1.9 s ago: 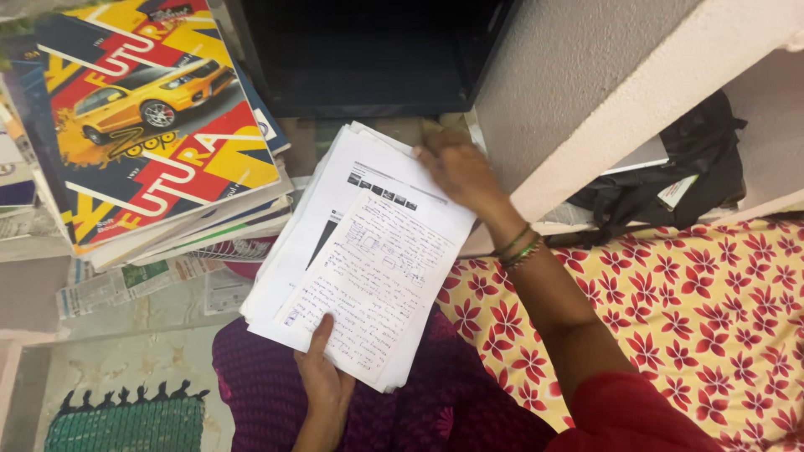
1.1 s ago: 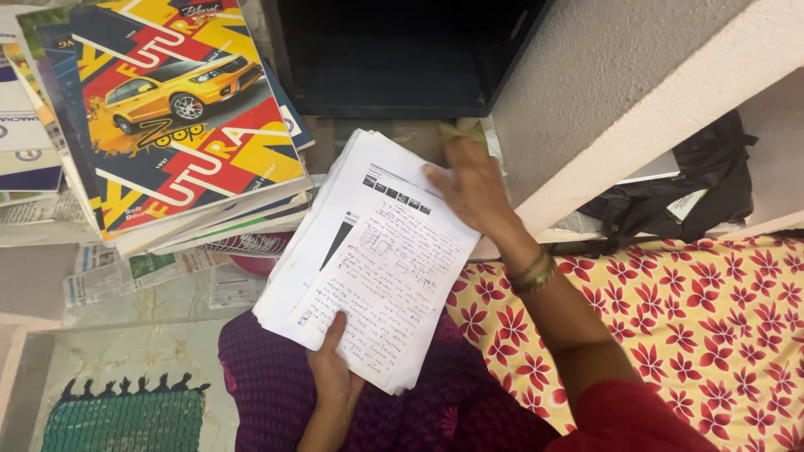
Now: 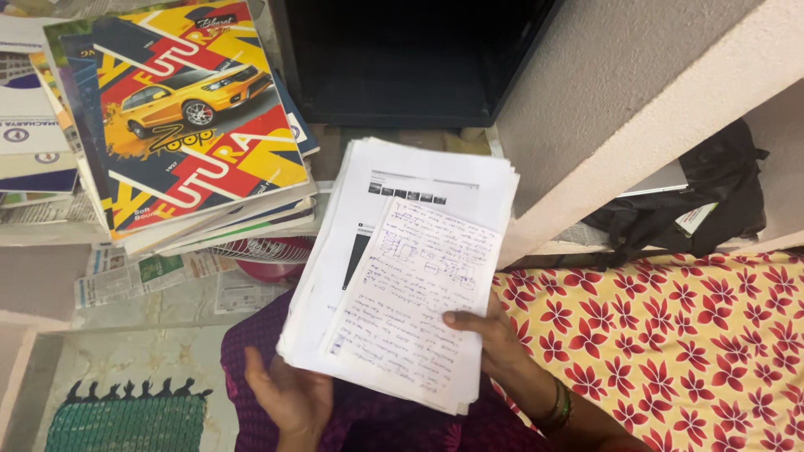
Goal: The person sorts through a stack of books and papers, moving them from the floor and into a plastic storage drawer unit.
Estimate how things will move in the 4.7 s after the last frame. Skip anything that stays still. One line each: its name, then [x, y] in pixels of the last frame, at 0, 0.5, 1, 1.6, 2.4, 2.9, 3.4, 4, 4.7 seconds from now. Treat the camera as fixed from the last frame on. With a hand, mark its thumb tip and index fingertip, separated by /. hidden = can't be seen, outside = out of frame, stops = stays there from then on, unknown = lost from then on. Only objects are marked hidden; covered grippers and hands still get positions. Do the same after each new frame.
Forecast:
stack of white handwritten papers: [402, 274] [414, 192] [408, 127] [402, 87] [386, 21] [386, 53] [385, 47] stops
left hand: [249, 351]/[299, 311] [344, 289]/[331, 260] [352, 187]/[345, 167] [351, 144]/[343, 134] [372, 148]/[356, 121] [393, 165]/[363, 110] [384, 157]/[342, 106] [385, 157]/[347, 104] [403, 129]/[363, 80]
right hand: [448, 319]/[439, 279] [465, 241]/[453, 191] [472, 126]/[455, 111] [426, 171]/[419, 124] [396, 92]/[394, 42] [395, 111]/[397, 70] [392, 107]/[398, 68] [391, 101]/[400, 57] [405, 103]/[420, 59]

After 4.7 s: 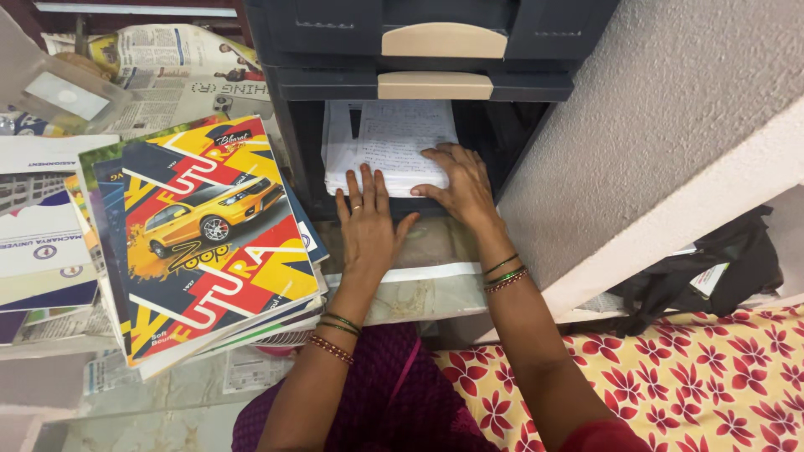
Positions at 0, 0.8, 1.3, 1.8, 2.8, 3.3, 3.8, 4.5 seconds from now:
left hand: [414, 217]/[373, 175] [379, 204]/[343, 175] [379, 203]/[344, 175] [377, 201]/[338, 173] [362, 208]/[325, 180] [365, 209]/[333, 179] [360, 211]/[330, 182] [363, 211]/[338, 182]
right hand: [414, 194]/[426, 152] [384, 173]/[385, 149] [405, 140]/[403, 132] [402, 135]/[399, 126] [376, 153]/[380, 151] [400, 132]/[399, 136] [359, 194]/[359, 163] [381, 149]/[386, 148]

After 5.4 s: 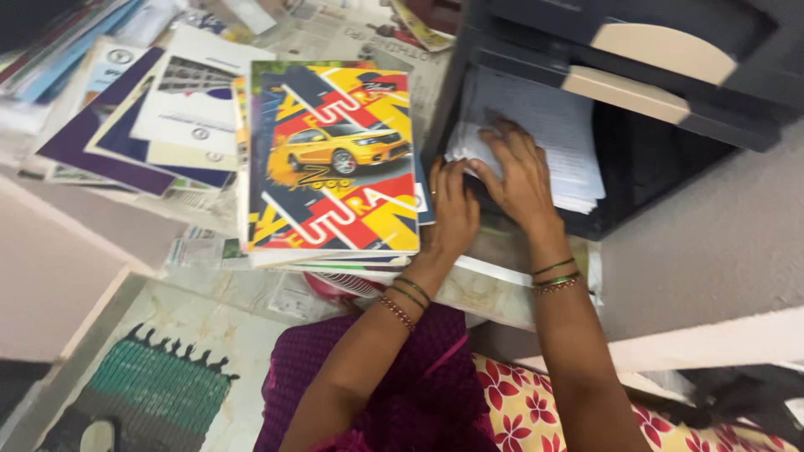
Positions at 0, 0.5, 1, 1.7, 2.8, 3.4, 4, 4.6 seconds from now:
bright blue booklet with white front: [195, 95] [195, 95] [195, 95] [204, 88] [98, 65] [355, 156] [426, 124] [426, 124]
navy booklet with cream front: [192, 153] [192, 153] [192, 153] [192, 153] [192, 153] [192, 153] [216, 94] [214, 104]
left hand: [469, 191]/[461, 160] [500, 264]/[513, 245] [172, 160]/[164, 148] [216, 137]/[136, 99] [20, 65]/[36, 33] [410, 251]/[399, 220] [231, 148]/[169, 121] [194, 137]/[164, 133]

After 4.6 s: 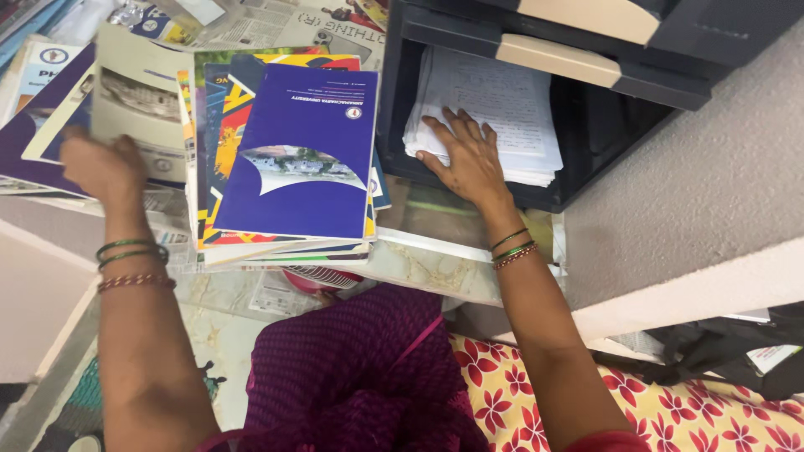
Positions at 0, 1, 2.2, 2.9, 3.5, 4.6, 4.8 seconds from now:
navy booklet with cream front: [141, 105] [319, 167] [293, 156] [301, 153] [289, 149] stops
bunch of navy and cream booklets: [60, 126] [60, 126] [60, 126] [60, 126] [60, 126] [94, 128] [87, 128]
left hand: [127, 143]/[92, 141] [402, 243]/[380, 203] [320, 150]/[295, 113] [280, 153]/[245, 125] [192, 131]/[181, 113] [108, 154]/outside [108, 153]/[55, 146]
right hand: [417, 156]/[427, 120] [418, 158]/[428, 123] [416, 157]/[424, 122] [325, 262]/[308, 221] [288, 259]/[260, 180] [278, 257]/[255, 181] [277, 259]/[255, 182]

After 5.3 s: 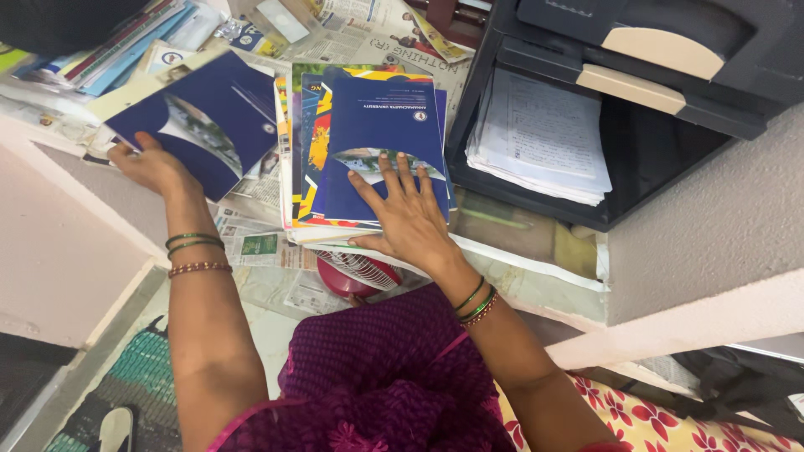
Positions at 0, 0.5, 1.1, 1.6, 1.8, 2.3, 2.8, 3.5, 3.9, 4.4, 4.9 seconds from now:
Futura notebook with yellow car: [319, 142] [319, 142] [319, 142] [319, 142] [319, 142] [319, 142] [319, 142] [319, 142] [319, 142] [319, 142] [389, 158]
bright blue booklet with white front: [441, 116] [441, 116] [441, 116] [441, 116] [441, 116] [441, 116] [395, 149] [381, 189] [267, 155] [179, 73] [250, 158]
navy booklet with cream front: [381, 148] [381, 148] [391, 152] [388, 188] [366, 204] [173, 137] [226, 122] stops
bunch of navy and cream booklets: [195, 123] [163, 118] [237, 116] stops
left hand: [138, 135]/[133, 135] [124, 161]/[108, 166] [298, 191]/[284, 175] [319, 212]/[302, 208] [320, 225]/[310, 208] [139, 141]/[125, 119] [243, 147]/[234, 134] [333, 217]/[306, 200] [219, 192]/[186, 155] [139, 110]/[96, 78] [368, 252]/[369, 200]
right hand: [350, 247]/[352, 174] [348, 251]/[354, 175] [352, 244]/[361, 177] [393, 243]/[352, 227] [353, 280]/[330, 258] [373, 242]/[378, 193] [374, 237]/[378, 193] [387, 258]/[373, 247] [390, 250]/[409, 188] [405, 241]/[405, 189] [427, 224]/[411, 197]

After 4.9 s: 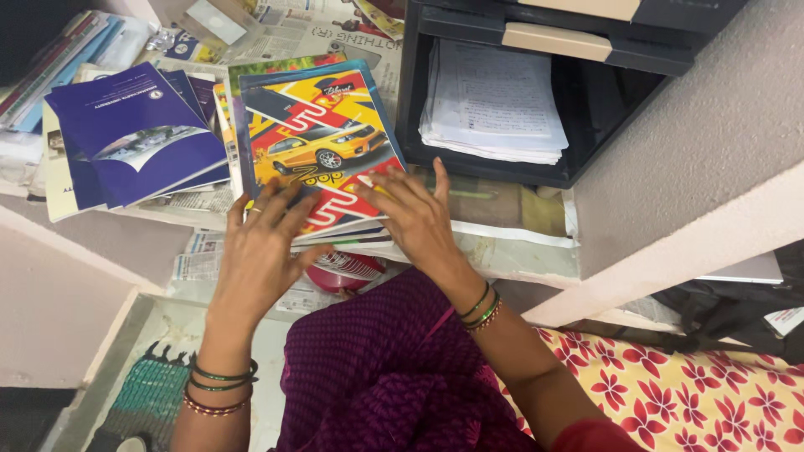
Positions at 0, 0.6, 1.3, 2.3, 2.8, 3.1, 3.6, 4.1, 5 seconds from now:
Futura notebook with yellow car: [319, 153] [111, 125] [150, 119] stops
blue workshop manual: [301, 75] [301, 75] [322, 148] [347, 294] [236, 212] [188, 177] [128, 132] [157, 142] [157, 142]
green and yellow floral Gayathri notebook: [270, 67] [270, 67] [270, 67] [270, 67] [270, 67] [270, 67] [270, 67] [311, 146] [356, 245]
left hand: [323, 249]/[313, 197] [102, 181]/[85, 157] [244, 216]/[237, 205] [278, 307]/[281, 278] unknown
right hand: [382, 210]/[358, 186] [356, 233]/[361, 185] [371, 228]/[363, 194] [426, 355]/[430, 342] [434, 296]/[433, 278] [406, 252]/[407, 224] [377, 216]/[375, 183] [351, 225]/[368, 184] [402, 295]/[397, 263]

